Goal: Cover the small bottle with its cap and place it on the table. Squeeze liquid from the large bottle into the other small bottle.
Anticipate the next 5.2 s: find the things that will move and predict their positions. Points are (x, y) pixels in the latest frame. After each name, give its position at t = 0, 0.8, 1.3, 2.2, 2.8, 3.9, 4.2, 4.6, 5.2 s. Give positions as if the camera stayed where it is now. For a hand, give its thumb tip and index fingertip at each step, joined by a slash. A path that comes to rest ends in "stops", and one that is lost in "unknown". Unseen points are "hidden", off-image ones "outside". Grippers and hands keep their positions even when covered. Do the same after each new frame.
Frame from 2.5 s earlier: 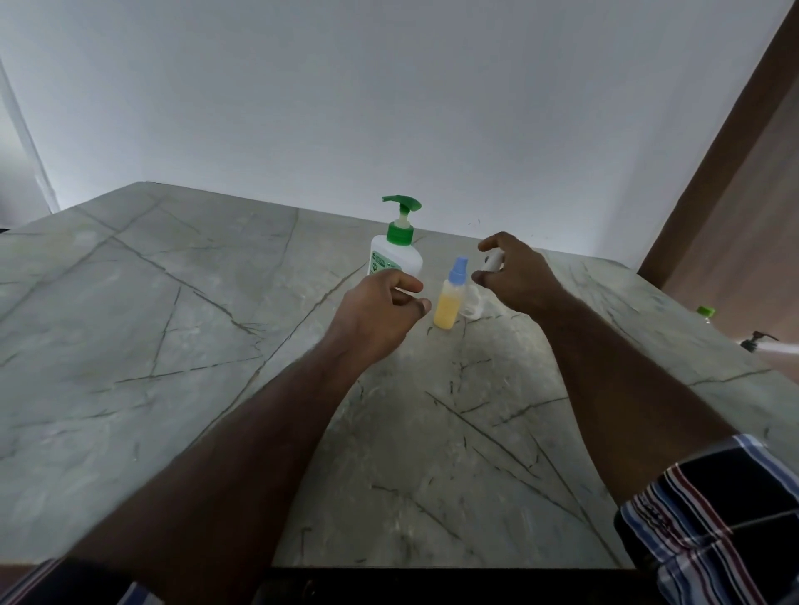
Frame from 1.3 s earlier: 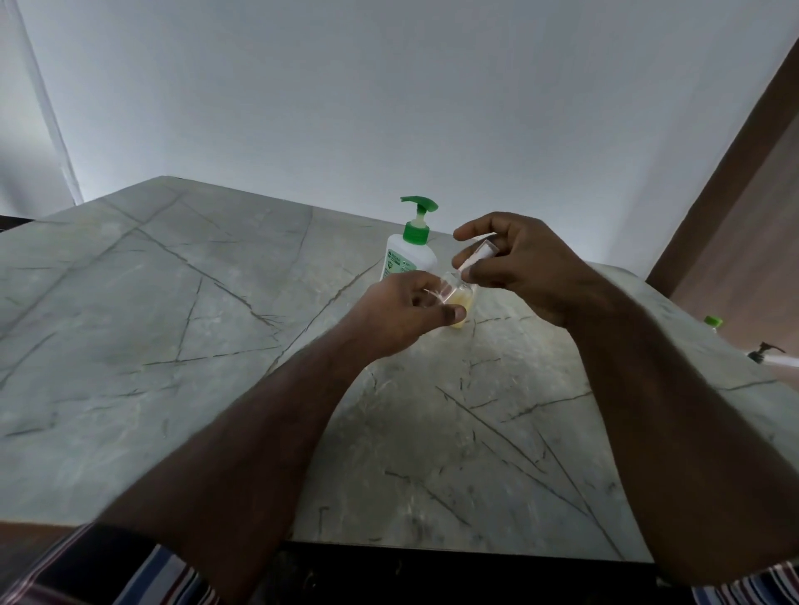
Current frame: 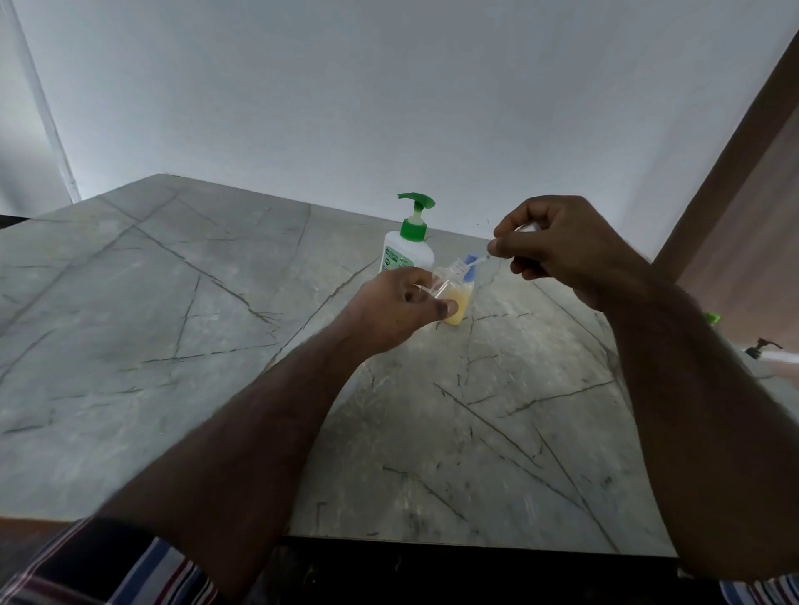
small clear plastic bottle: (433, 287) (432, 280) (415, 265) (381, 244) (381, 248) (389, 237) stops
white spray cap with dip tube: (524, 232) (537, 260) (508, 290) (467, 333) (467, 333) hidden hidden hidden hidden
large white bottle with green pump: (407, 257) (407, 257) (407, 257) (406, 275) (408, 287) (416, 297) stops
left hand: (455, 299)/(434, 283) (450, 290)/(431, 273) (436, 271)/(418, 261) (397, 249)/(387, 250) (386, 252)/(387, 249) (402, 248)/(387, 222) (403, 244)/(387, 213) (404, 243)/(388, 212) (403, 249)/(391, 219)
right hand: (490, 249)/(500, 243) (526, 249)/(529, 246) (456, 312)/(477, 314) (427, 238)/(429, 207) (404, 271)/(416, 221) (450, 218)/(426, 207) (450, 210)/(410, 218) stops

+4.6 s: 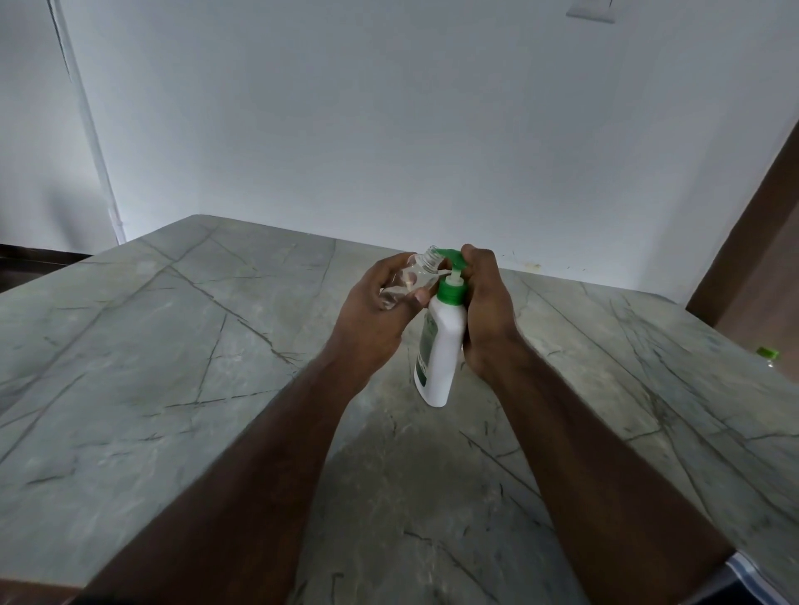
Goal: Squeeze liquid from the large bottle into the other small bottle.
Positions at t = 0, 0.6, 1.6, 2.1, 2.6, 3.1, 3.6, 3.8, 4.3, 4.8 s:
right hand: (465, 250)/(429, 260) (469, 253)/(431, 262) (459, 248)/(427, 264) (453, 256)/(434, 265) (450, 255)/(432, 265) (451, 252)/(428, 265) (470, 244)/(427, 262) (419, 303)/(451, 245) (409, 334)/(471, 234) (416, 329)/(449, 252)

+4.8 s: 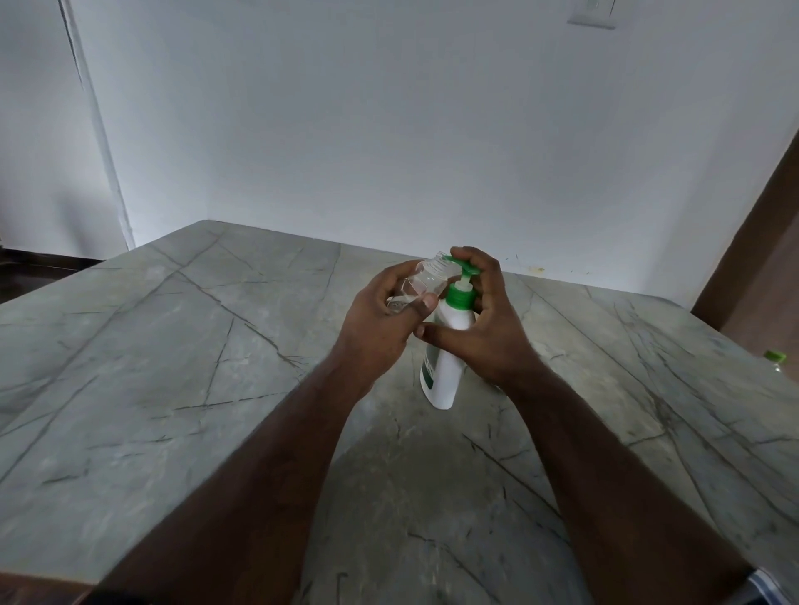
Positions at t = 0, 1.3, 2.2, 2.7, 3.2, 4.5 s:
left hand: (429, 295)/(422, 261) (430, 301)/(420, 267) (429, 306)/(419, 278) (424, 302)/(416, 268) (416, 301)/(409, 267) (418, 307)/(415, 273)

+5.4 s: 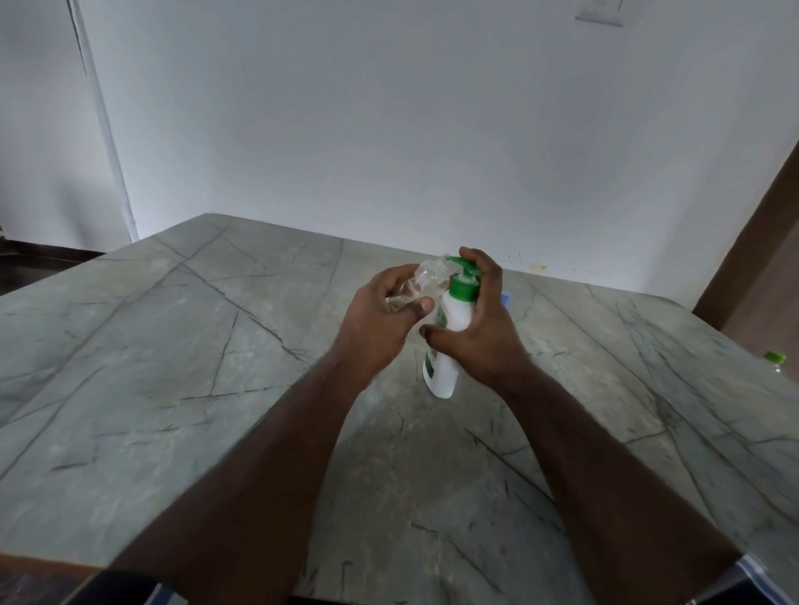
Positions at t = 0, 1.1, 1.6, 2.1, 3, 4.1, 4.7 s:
large white bottle with green pump: (448, 337) (450, 335) (449, 334) (468, 339) stops
right hand: (425, 335)/(457, 255) (424, 326)/(460, 260) (421, 329)/(470, 237) (435, 323)/(464, 234) (441, 314)/(467, 246) (435, 320)/(464, 238) (436, 319)/(464, 239)

